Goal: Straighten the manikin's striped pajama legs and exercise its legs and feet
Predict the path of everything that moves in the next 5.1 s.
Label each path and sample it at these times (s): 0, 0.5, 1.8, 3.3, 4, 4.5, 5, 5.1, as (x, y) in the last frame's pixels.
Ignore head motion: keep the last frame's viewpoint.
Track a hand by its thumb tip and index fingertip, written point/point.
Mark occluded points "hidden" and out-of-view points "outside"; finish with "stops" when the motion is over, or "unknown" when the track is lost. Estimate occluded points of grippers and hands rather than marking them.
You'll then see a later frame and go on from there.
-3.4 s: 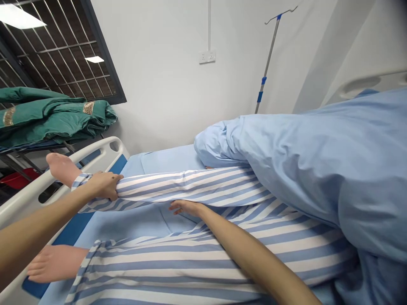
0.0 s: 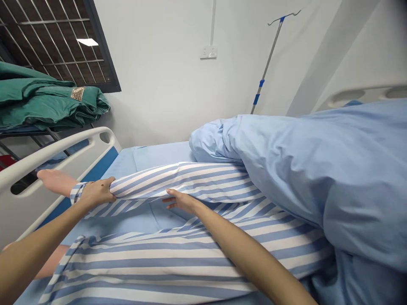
manikin leg in striped pajamas: (170, 180) (162, 191) (118, 253) stops
manikin leg in striped pajamas: (169, 267) (169, 267) (170, 250) (199, 239) (173, 274) (207, 235) (202, 237) (201, 240)
left hand: (114, 196)/(113, 189) (119, 201)/(121, 193) (52, 291)/(85, 257) unknown
right hand: (167, 190)/(161, 193) (165, 211)/(170, 213) outside outside outside outside outside outside

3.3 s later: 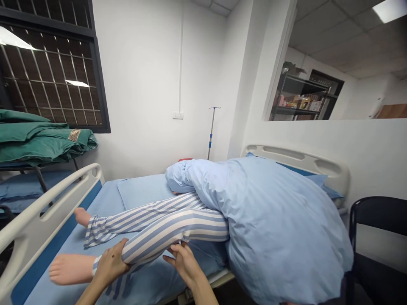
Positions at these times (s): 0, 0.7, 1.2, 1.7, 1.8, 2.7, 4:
manikin leg in striped pajamas: (172, 228) (157, 254) (176, 226) (173, 229) (172, 229) (159, 252) (165, 238)
right hand: (172, 245)/(174, 239) (157, 275)/(157, 270) (177, 245)/(180, 239) (178, 246)/(182, 242) (178, 248)/(181, 243) (165, 267)/(164, 266) (169, 257)/(172, 256)

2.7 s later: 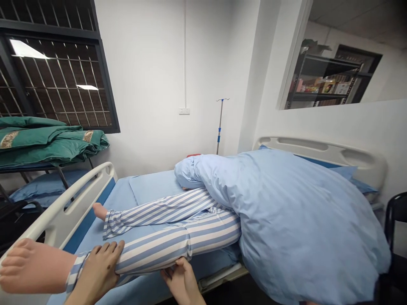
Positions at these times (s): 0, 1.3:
manikin leg in striped pajamas: (172, 245) (176, 232)
left hand: (110, 266)/(125, 245) (124, 252)/(132, 232)
right hand: (178, 260)/(177, 259) (181, 250)/(184, 250)

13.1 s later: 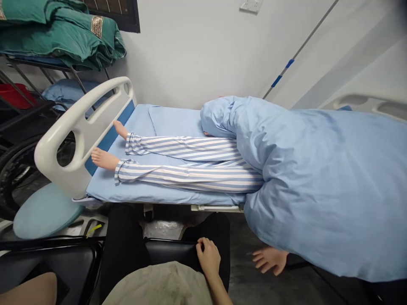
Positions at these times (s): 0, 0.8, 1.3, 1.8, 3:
manikin leg in striped pajamas: (178, 147) (178, 147) (178, 147) (181, 148) (190, 156)

